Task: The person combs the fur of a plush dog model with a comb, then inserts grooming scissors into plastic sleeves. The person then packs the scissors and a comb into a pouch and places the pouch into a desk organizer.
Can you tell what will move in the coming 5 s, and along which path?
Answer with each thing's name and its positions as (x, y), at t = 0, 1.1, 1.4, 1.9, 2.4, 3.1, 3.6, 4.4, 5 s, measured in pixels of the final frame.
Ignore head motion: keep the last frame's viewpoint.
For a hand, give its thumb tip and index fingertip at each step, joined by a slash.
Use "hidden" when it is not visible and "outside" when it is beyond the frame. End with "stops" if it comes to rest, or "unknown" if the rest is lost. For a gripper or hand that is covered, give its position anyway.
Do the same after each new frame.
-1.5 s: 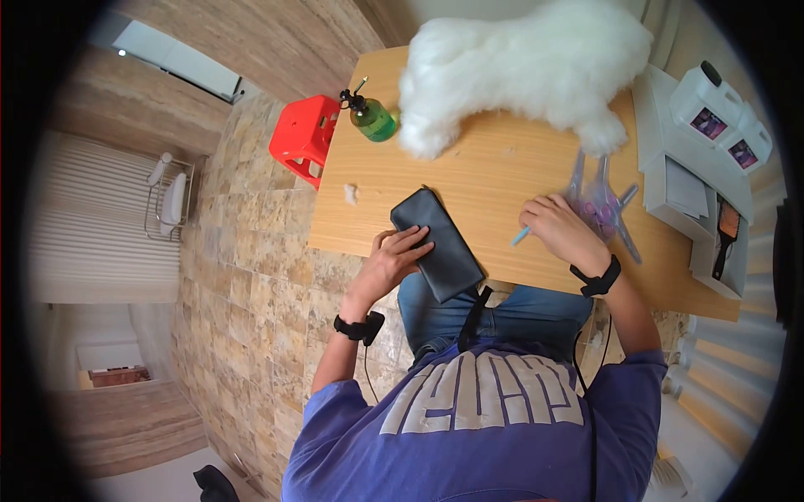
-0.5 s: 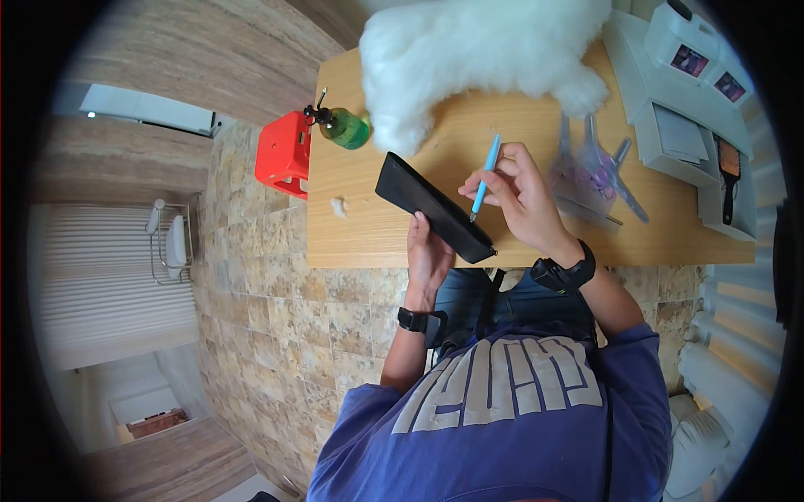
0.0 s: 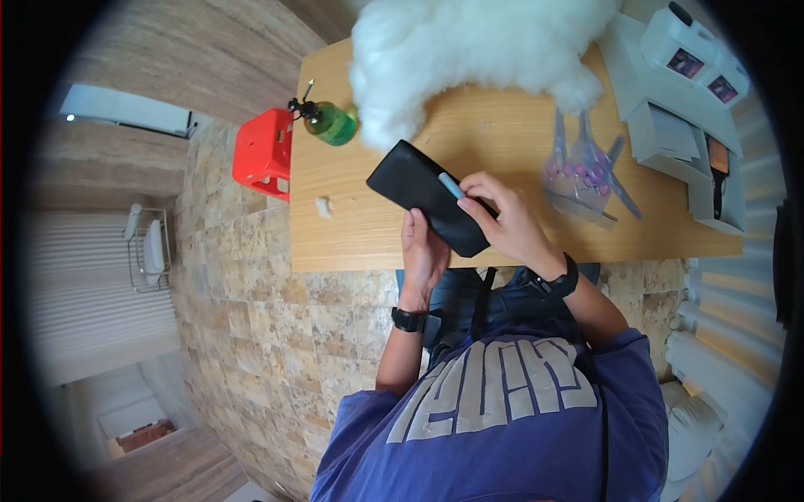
black zippered pouch: (430, 198) (511, 146) (490, 146) (498, 143) (500, 148) (512, 156) (494, 142) (499, 146) (503, 156)
grooming scissors in plastic sleeve: (559, 153) (561, 151) (551, 151) (579, 145) (577, 151) hidden hidden hidden hidden
grooming scissors in plastic sleeve: (585, 151) (585, 151) (585, 151) (585, 151) (585, 151) (585, 151) (583, 150) (541, 166) (507, 179)
left hand: (413, 208)/(429, 190) (491, 120)/(517, 143) (488, 123)/(499, 147) (483, 123)/(506, 137) (480, 122)/(507, 133) (490, 130)/(518, 142) (476, 118)/(503, 139) (477, 117)/(509, 132) (483, 128)/(514, 142)
right hand: (463, 199)/(465, 190) (555, 175)/(571, 157) (541, 170)/(558, 153) (594, 174)/(597, 172) (583, 173)/(588, 173) (521, 159)/(535, 136) (575, 158)/(593, 151) (557, 184)/(555, 174) (516, 169)/(515, 155)

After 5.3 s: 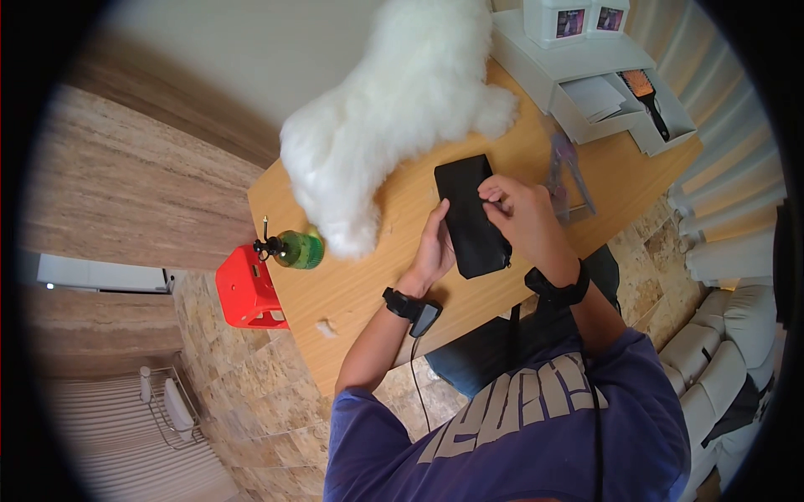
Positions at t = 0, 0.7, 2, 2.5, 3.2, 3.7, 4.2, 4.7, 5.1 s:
black zippered pouch: (472, 216) (451, 209) (478, 219) (452, 207) (463, 210) (477, 218) (465, 212) (470, 215) (463, 210)
purple-handled scissors in plastic sleeve: (578, 178) (572, 168) (486, 190) hidden hidden hidden hidden hidden hidden
pink-handled scissors in plastic sleeve: (555, 177) (555, 177) (555, 177) (542, 179) (504, 193) (486, 228) (465, 228) (477, 213) (454, 213)
left hand: (443, 199)/(470, 196) (427, 195)/(453, 199) (456, 210)/(475, 200) (420, 196)/(456, 195) (430, 197)/(459, 190) (451, 209)/(475, 201) (443, 204)/(472, 205) stops
right hand: (491, 205)/(487, 190) (571, 175)/(583, 166) (481, 206)/(497, 215) (529, 177)/(537, 175) (522, 191)/(523, 196) (491, 204)/(502, 203) (474, 234)/(472, 216) (494, 206)/(490, 182) (463, 224)/(464, 215)

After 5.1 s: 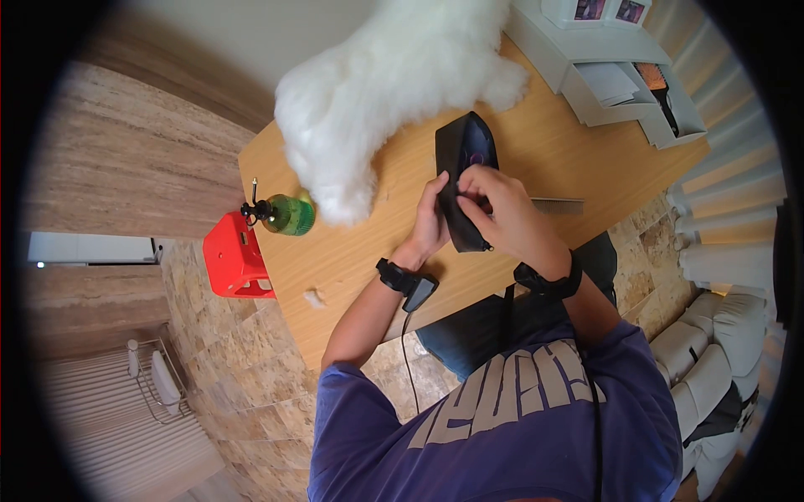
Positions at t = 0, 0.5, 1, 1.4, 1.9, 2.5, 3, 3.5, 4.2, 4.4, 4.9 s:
black zippered pouch: (466, 179) (454, 176) (454, 176) (455, 177) (455, 177) (454, 176) (454, 175) (453, 175) (454, 175) (442, 178) (451, 189)
metal grooming comb: (549, 206) (549, 206) (533, 211) (524, 214) (525, 212) (535, 165) (552, 163) (545, 153) (550, 157) (529, 159) (505, 177)
left hand: (441, 173)/(479, 178) (425, 165)/(459, 166) (424, 165)/(460, 168) (427, 164)/(463, 168) (426, 165)/(464, 167) (429, 164)/(464, 168) (425, 163)/(462, 172) (426, 165)/(463, 172) (427, 166)/(462, 172) (415, 168)/(464, 171) (432, 172)/(474, 178)
right hand: (468, 194)/(470, 184) (494, 203)/(488, 198) (548, 217)/(550, 201) (532, 225)/(543, 216) (534, 221)/(539, 211) (543, 168)/(544, 179) (527, 186)/(555, 183) (541, 158)/(544, 171) (528, 184)/(544, 160) (531, 166)/(531, 170) (506, 177)/(512, 193)

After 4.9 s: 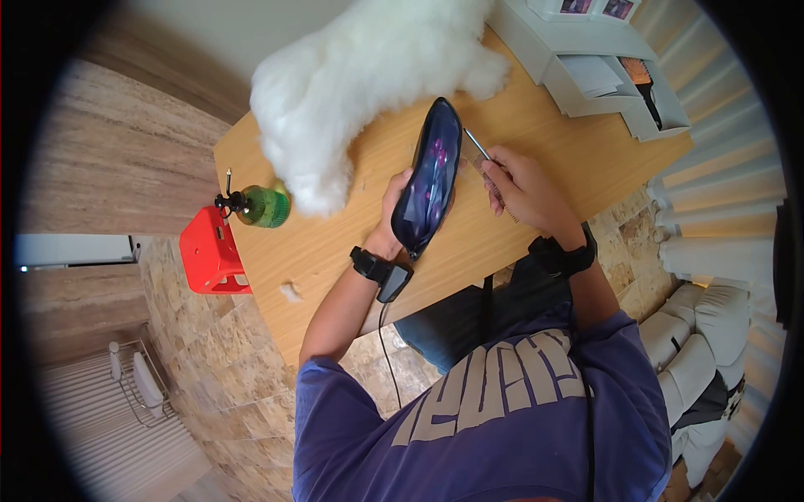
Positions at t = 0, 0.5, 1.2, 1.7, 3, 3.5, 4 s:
black zippered pouch: (428, 177) (429, 173) (432, 174) (425, 171) (433, 166) (434, 157) (440, 163)
metal grooming comb: (485, 161) (548, 141) (500, 148) (521, 146) (443, 163) hidden hidden
left hand: (409, 160)/(452, 166) (408, 156)/(450, 154) (418, 157)/(457, 149) (406, 154)/(446, 145) (414, 160)/(445, 157) (422, 181)/(432, 145) (456, 212)/(453, 154)
right hand: (485, 164)/(491, 181) (544, 129)/(536, 139) (485, 168)/(494, 148) (499, 160)/(521, 165) (443, 164)/(440, 151) (459, 218)/(472, 202) (480, 213)/(483, 211)

